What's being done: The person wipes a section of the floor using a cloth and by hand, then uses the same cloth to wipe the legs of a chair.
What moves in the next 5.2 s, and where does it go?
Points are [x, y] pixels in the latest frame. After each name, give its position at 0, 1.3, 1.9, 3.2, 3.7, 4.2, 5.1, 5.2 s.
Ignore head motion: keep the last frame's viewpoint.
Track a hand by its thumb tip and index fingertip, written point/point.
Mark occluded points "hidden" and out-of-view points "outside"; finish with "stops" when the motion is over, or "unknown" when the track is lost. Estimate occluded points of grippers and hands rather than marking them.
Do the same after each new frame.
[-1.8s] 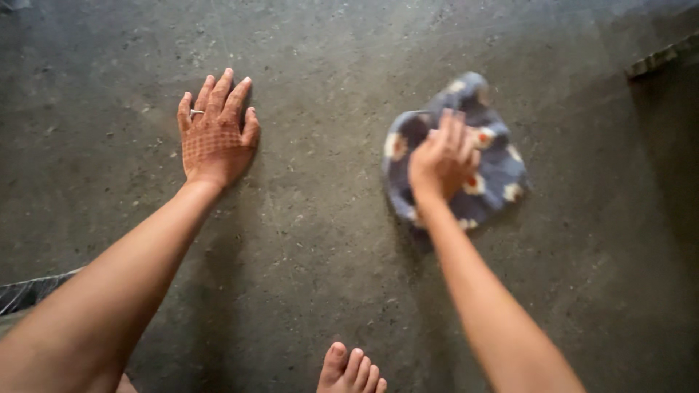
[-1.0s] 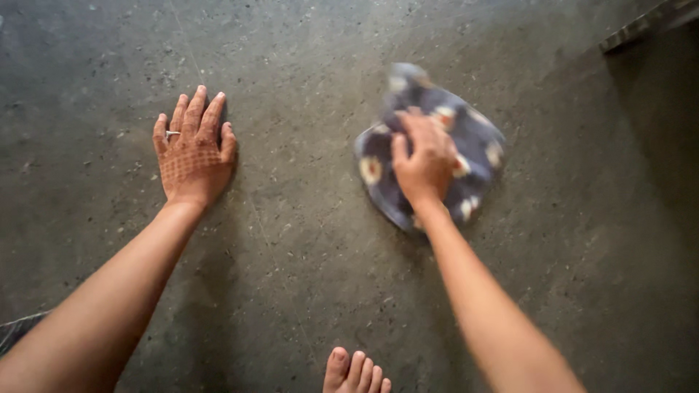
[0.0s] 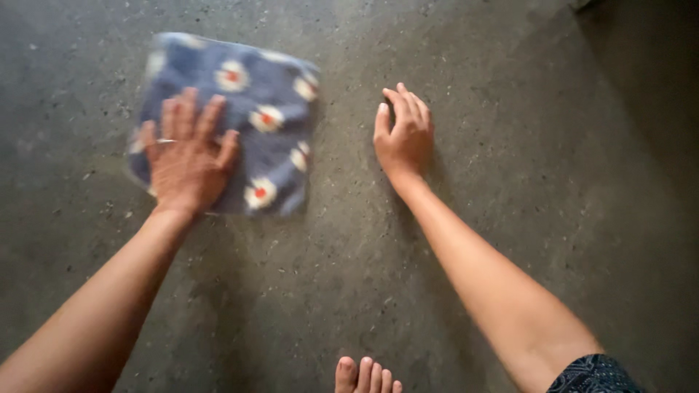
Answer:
blue daisy-print cloth: [226, 124] [278, 155] [299, 169] [326, 163] [334, 149] [334, 156] [370, 129] [334, 137]
left hand: [234, 140]/[215, 100] [297, 202]/[305, 153] [320, 205]/[313, 158] [354, 196]/[341, 154] [260, 156]/[256, 125] [216, 153]/[205, 120] stops
right hand: [384, 109]/[390, 92] [370, 118]/[391, 96] [370, 119]/[391, 97] [367, 118]/[382, 100] [375, 118]/[387, 89] [316, 117]/[329, 99] [337, 119]/[346, 99] [291, 148]/[296, 118]

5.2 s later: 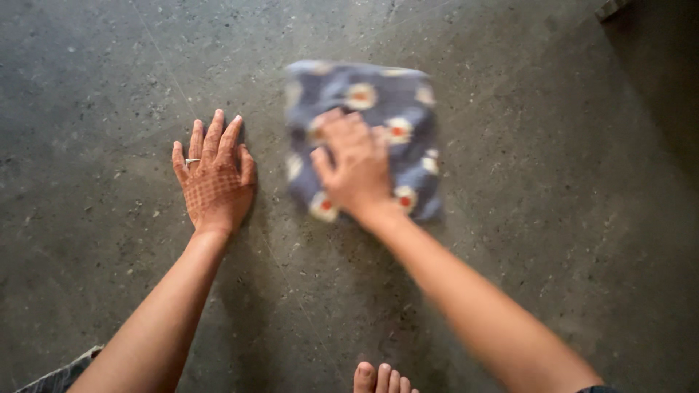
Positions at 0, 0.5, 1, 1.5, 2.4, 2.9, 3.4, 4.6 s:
blue daisy-print cloth: [363, 142] [398, 136] [372, 122] [307, 138] [208, 108] [323, 137] [303, 113] [312, 118]
left hand: [244, 153]/[234, 120] [246, 151]/[236, 118] [239, 149]/[231, 115] [276, 142]/[270, 108] [265, 129]/[234, 82] [353, 172]/[359, 120] [353, 144]/[343, 93] [332, 120]/[305, 73]
right hand: [319, 152]/[325, 121] [370, 164]/[359, 148] [335, 121]/[342, 96] [386, 102]/[383, 91] [419, 110]/[429, 91] [416, 109]/[429, 86] [416, 97]/[430, 75] [430, 75]/[423, 76]

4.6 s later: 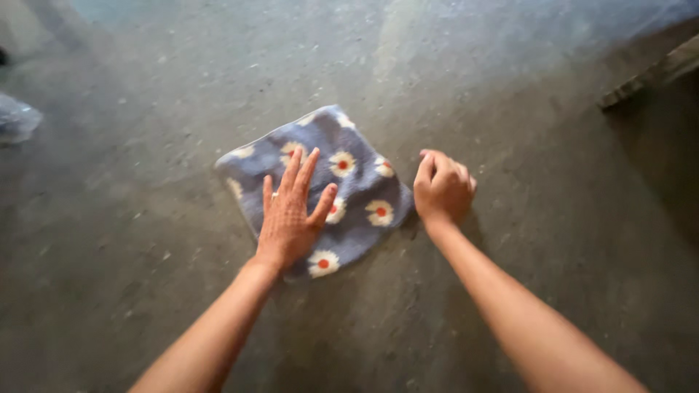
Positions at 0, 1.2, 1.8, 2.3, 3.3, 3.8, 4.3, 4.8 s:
blue daisy-print cloth: [316, 190] [303, 155] [256, 173] [327, 110] [437, 142] [235, 155] [293, 143] [323, 191]
left hand: [334, 193]/[312, 151] [174, 194]/[150, 158] [175, 189]/[162, 146] [206, 112]/[192, 80] [239, 125]/[227, 93] [313, 167]/[301, 130] [335, 191]/[340, 144] [338, 239]/[362, 202]
right hand: [424, 155]/[418, 155] [277, 163]/[289, 132] [253, 211]/[225, 173] [294, 126]/[312, 90] [407, 142]/[432, 121] [350, 160]/[362, 128] [369, 159]/[385, 125] [381, 182]/[396, 154]

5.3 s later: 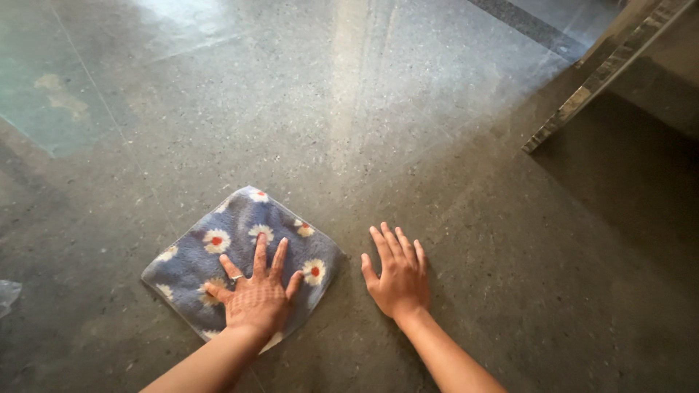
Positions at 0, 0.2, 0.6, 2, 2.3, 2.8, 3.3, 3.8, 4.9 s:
blue daisy-print cloth: [242, 264] [301, 282] [275, 280] [331, 348] [303, 311] [341, 266] [411, 248] [244, 392] [278, 192]
left hand: [307, 278]/[286, 239] [343, 332]/[335, 278] [309, 321]/[303, 268] outside/[372, 368] [293, 328]/[314, 296] [209, 336]/[177, 261] [214, 344]/[185, 257] [180, 305]/[180, 258] [182, 301]/[152, 268]
right hand: [365, 258]/[375, 227] [364, 255]/[376, 226] [366, 255]/[377, 225] [369, 259]/[378, 230] [351, 263]/[356, 242] [318, 284]/[325, 250] [388, 246]/[407, 227] outside [258, 215]/[269, 180]

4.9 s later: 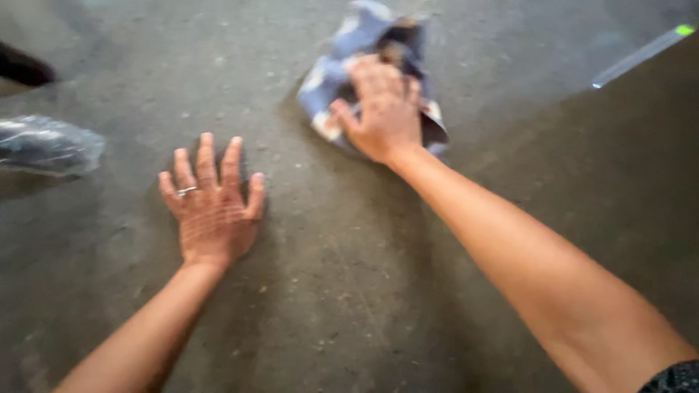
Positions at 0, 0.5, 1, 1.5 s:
blue daisy-print cloth: [371, 85] [288, 204] [378, 193] [356, 208]
left hand: [256, 182]/[231, 141] [220, 202]/[201, 165] [231, 221]/[205, 187] [376, 189]/[369, 151]
right hand: [343, 109]/[363, 68] [256, 235]/[247, 198] [347, 223]/[344, 182] [373, 238]/[368, 206]

